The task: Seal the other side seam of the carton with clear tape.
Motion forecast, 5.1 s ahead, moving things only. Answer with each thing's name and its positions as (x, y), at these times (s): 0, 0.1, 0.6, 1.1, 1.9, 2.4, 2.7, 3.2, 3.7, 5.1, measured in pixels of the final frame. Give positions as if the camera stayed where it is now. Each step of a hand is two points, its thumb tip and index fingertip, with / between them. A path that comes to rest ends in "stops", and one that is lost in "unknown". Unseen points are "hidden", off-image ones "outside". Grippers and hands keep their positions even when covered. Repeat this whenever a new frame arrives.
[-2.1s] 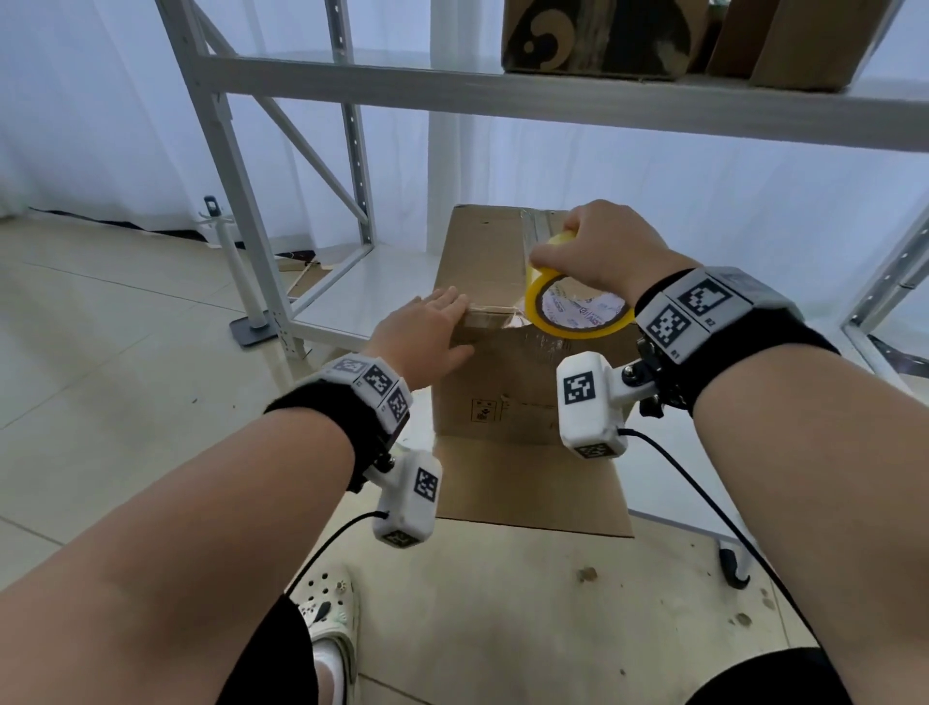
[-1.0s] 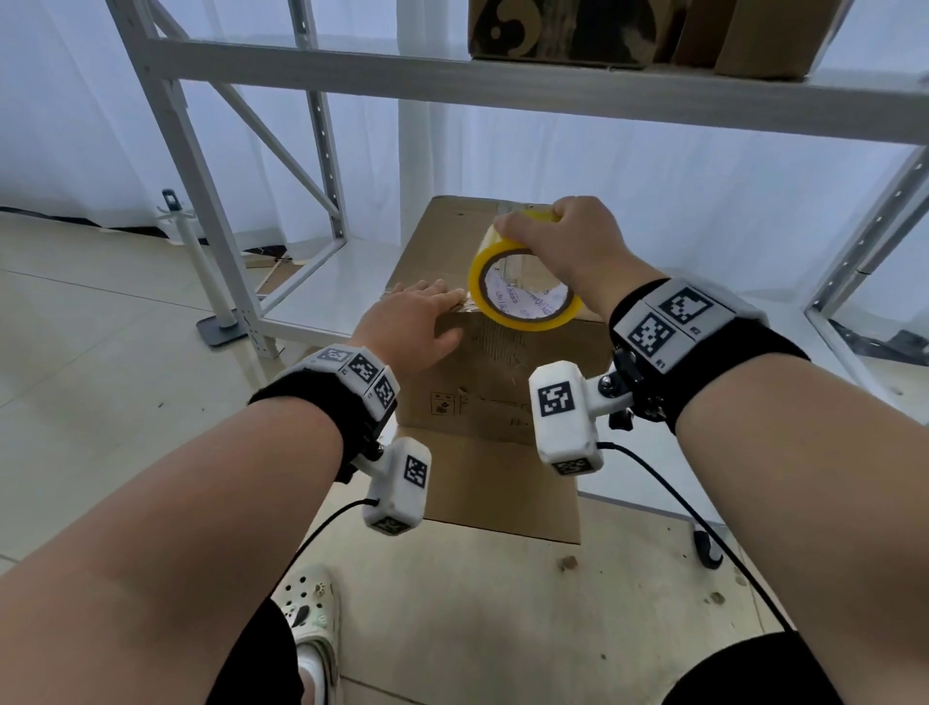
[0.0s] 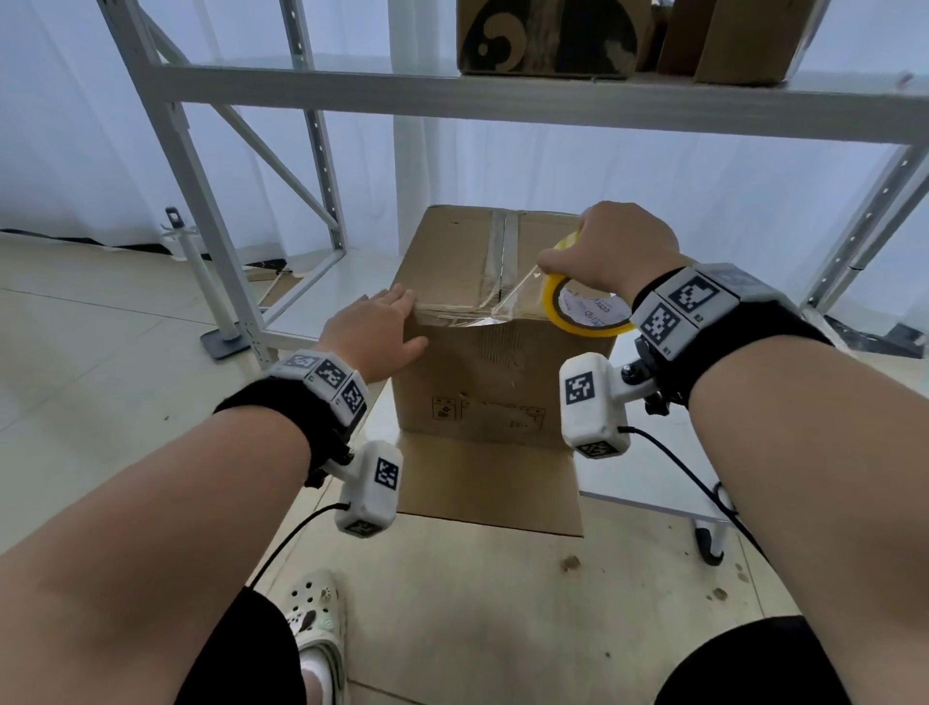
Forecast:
yellowish roll of clear tape: (592, 294) (593, 294) (592, 294) (596, 294) (619, 298) (598, 296) (593, 292) (589, 295) (585, 276) (657, 330)
left hand: (431, 334)/(418, 285) (438, 337)/(416, 281) (472, 337)/(466, 284) (505, 341)/(495, 286) (529, 358)/(518, 293) (491, 339)/(479, 285) (503, 335)/(481, 299) (468, 326)/(451, 296) (509, 332)/(499, 291) (538, 353)/(522, 292)
right hand: (542, 254)/(584, 258) (542, 255)/(583, 257) (543, 255)/(582, 255) (550, 237)/(584, 256) (576, 252)/(615, 263) (552, 246)/(593, 259) (569, 226)/(589, 242) (569, 233)/(604, 255) (533, 214)/(602, 233) (612, 290)/(652, 296)

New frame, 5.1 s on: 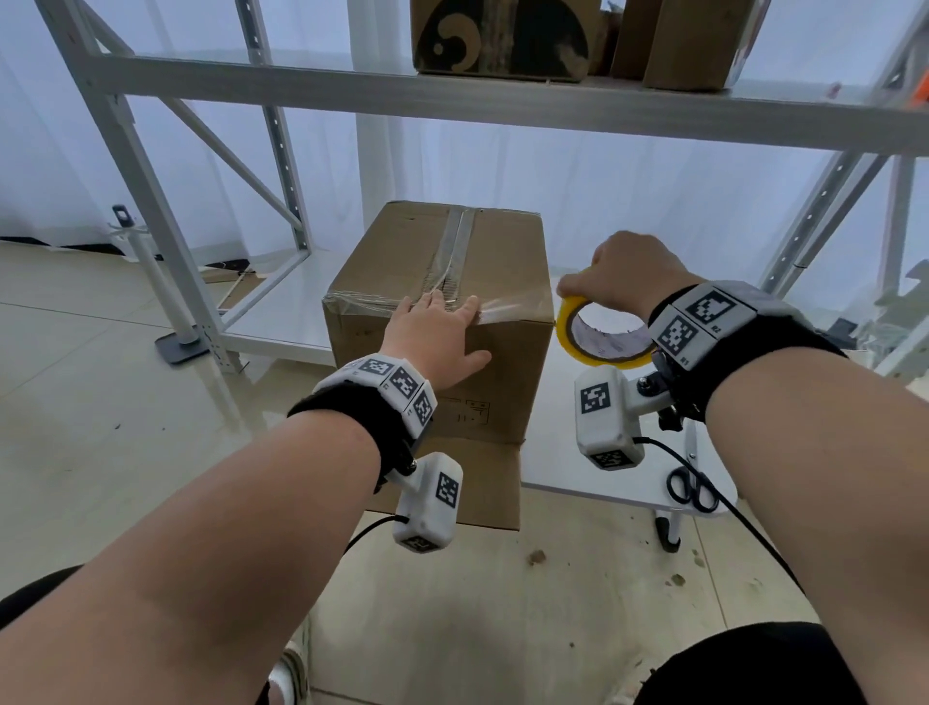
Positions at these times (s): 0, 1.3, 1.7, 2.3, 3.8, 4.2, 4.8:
yellowish roll of clear tape: (605, 326) (613, 330) (612, 326) (619, 338) (637, 336) (647, 359) (627, 370)
left hand: (493, 350)/(478, 290) (519, 343)/(506, 297) (538, 357)/(523, 301) (529, 338)/(519, 294) (545, 335)/(549, 294) (534, 339)/(537, 299) (527, 340)/(537, 299)
right hand: (562, 287)/(600, 293) (575, 271)/(595, 263) (565, 262)/(591, 257) (580, 275)/(607, 291) (577, 283)/(598, 293) (573, 301)/(625, 321) (564, 314)/(622, 337)

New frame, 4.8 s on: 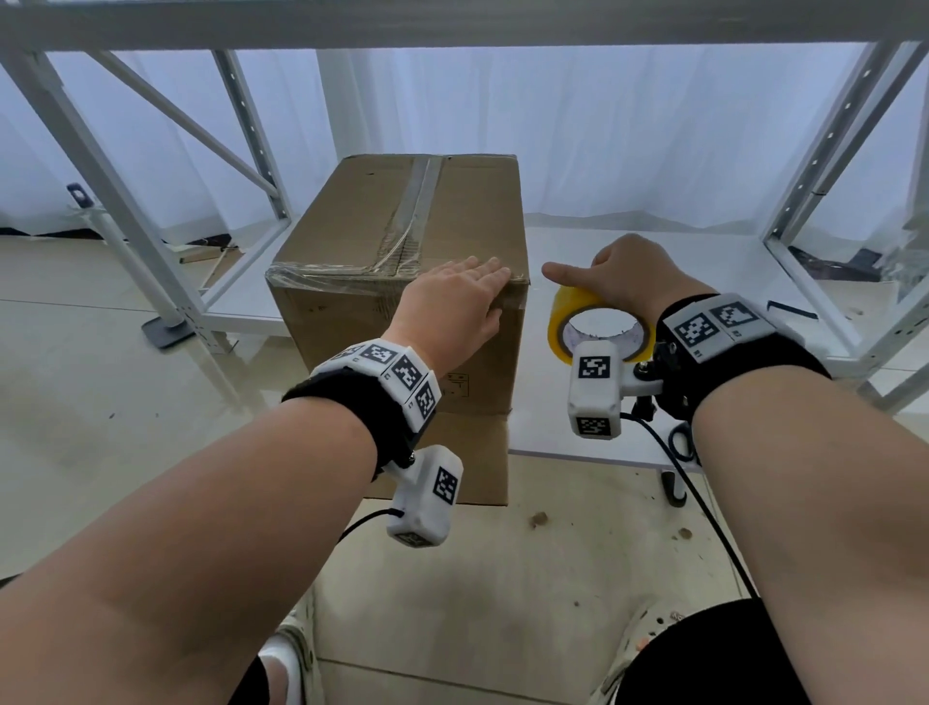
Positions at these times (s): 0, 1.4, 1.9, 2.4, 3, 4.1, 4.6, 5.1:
brown cardboard carton: (406, 298) (443, 284) (456, 272) (456, 275) (459, 272) (457, 269) (457, 265) (473, 265)
yellowish roll of clear tape: (601, 327) (487, 342) (487, 342) (487, 342) (487, 342) (516, 367) (439, 365) (439, 365)
left hand: (503, 298)/(512, 250) (377, 244)/(401, 226) (450, 278)/(458, 251) (455, 268)/(461, 244) (456, 266)/(462, 244) (469, 285)/(473, 243) (486, 303)/(483, 254) (449, 311)/(453, 262)
right hand: (544, 265)/(611, 287) (486, 296)/(487, 254) (490, 295)/(465, 253) (497, 297)/(486, 245) (500, 313)/(475, 253) (507, 300)/(518, 328) (517, 272)/(491, 225) (483, 278)/(470, 240)

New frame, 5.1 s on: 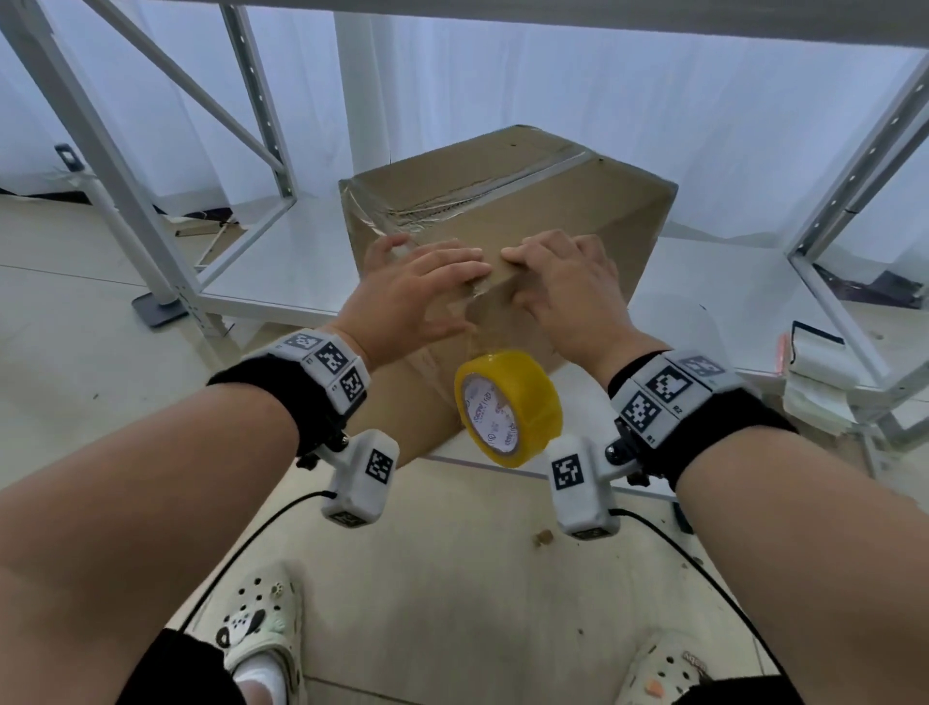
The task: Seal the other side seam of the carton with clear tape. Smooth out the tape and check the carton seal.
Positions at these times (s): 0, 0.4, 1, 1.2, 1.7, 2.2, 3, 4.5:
yellowish roll of clear tape: (507, 407) (507, 407) (507, 407) (507, 407) (507, 407) (483, 404) (476, 399) (462, 397)
black-handled scissors: hidden hidden (733, 479) (723, 471) (689, 369) (582, 337) (582, 351) (546, 342)
left hand: (478, 323)/(485, 268) (404, 265)/(470, 244) (616, 372)/(641, 345) (632, 400)/(649, 378) (606, 381)/(620, 363) (467, 334)/(432, 322) (464, 342)/(464, 351) (459, 341)/(458, 345)
right hand: (516, 287)/(506, 244) (511, 283)/(491, 240) (736, 433)/(729, 430) (737, 457)/(753, 433) (679, 383)/(701, 361) (574, 368)/(581, 339) (567, 385)/(568, 355) (532, 375)/(530, 350)

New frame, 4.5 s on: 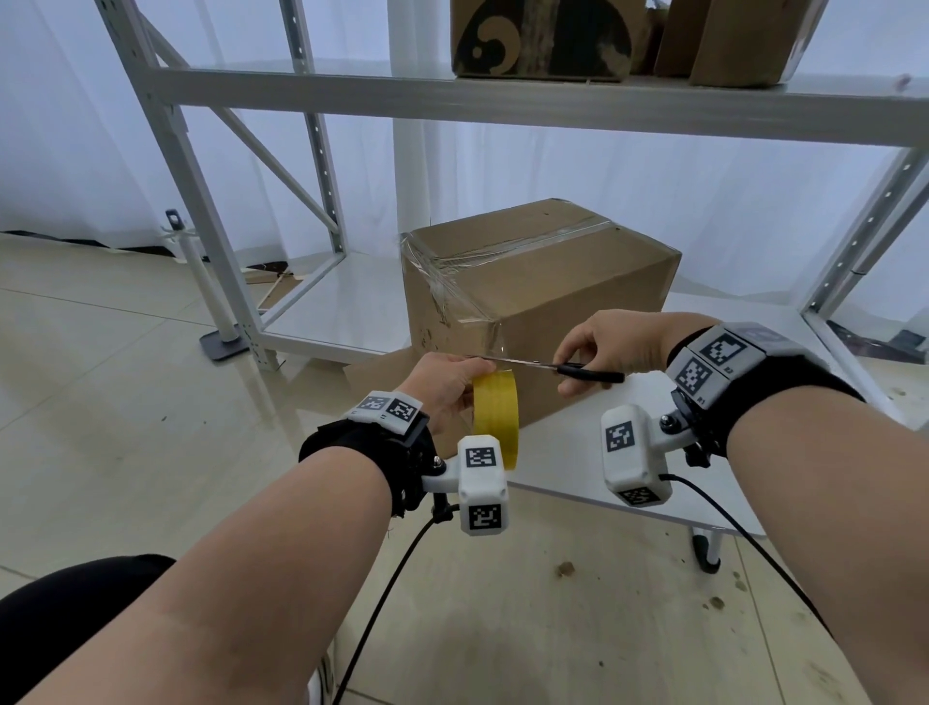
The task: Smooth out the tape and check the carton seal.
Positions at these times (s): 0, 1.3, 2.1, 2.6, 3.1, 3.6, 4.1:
yellowish roll of clear tape: (495, 414) (486, 466) (670, 430) (691, 411) (693, 422) stops
black-handled scissors: (566, 371) (580, 412) (752, 493) (715, 496) (707, 490) (707, 490) hidden
left hand: (494, 367)/(493, 370) (501, 422)/(497, 426) (681, 457)/(702, 459) (708, 443)/(726, 444) (710, 455)/(747, 440) (656, 381)/(680, 352) (430, 312)/(469, 269)
right hand: (554, 392)/(552, 375) (568, 432)/(574, 420) (752, 503)/(791, 508) (718, 492)/(732, 494) (746, 479)/(748, 479) (691, 408)/(696, 403) (525, 361)/(505, 283)

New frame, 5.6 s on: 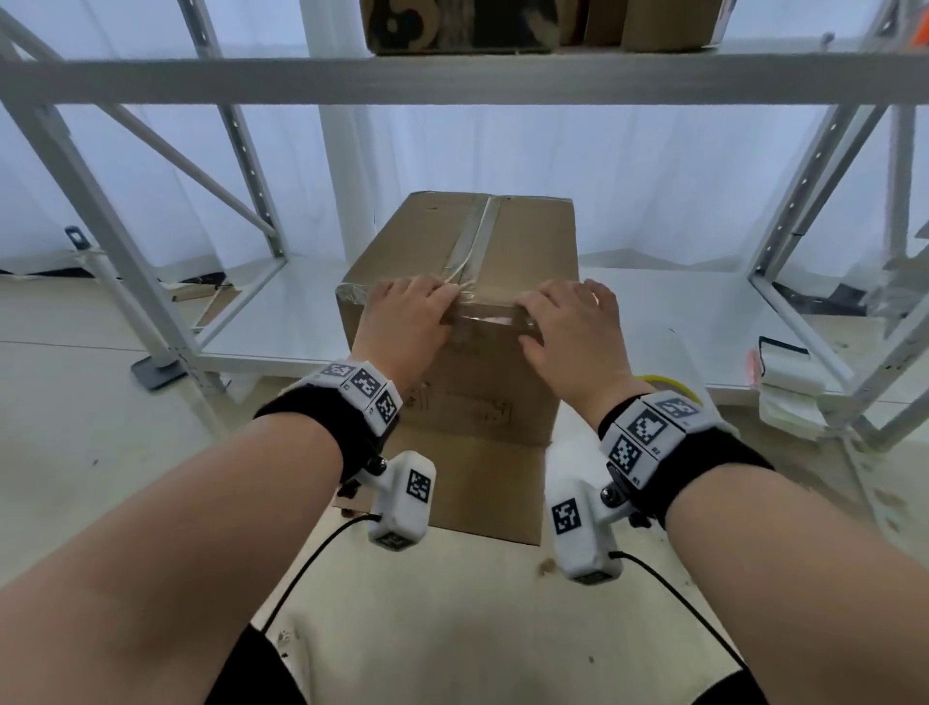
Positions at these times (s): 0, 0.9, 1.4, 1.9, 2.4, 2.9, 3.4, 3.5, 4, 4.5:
brown cardboard carton: (467, 334) (457, 319) (455, 317) (456, 318) (461, 318) (459, 315) (461, 315) (458, 317) (443, 333) (443, 333)
left hand: (453, 317)/(460, 279) (362, 320)/(373, 293) (358, 311)/(356, 305) (353, 316)/(357, 315) (377, 299)/(384, 288) (373, 318)/(380, 287) (368, 330)/(375, 293) (373, 325)/(371, 300) (392, 304)/(395, 287) (398, 321)/(388, 284)
right hand: (525, 329)/(518, 295) (407, 317)/(396, 287) (404, 320)/(400, 301) (390, 316)/(389, 314) (390, 319)/(392, 316) (389, 296)/(402, 277) (393, 321)/(404, 275) (389, 338)/(395, 282) (411, 297)/(424, 297) (420, 343)/(427, 274)

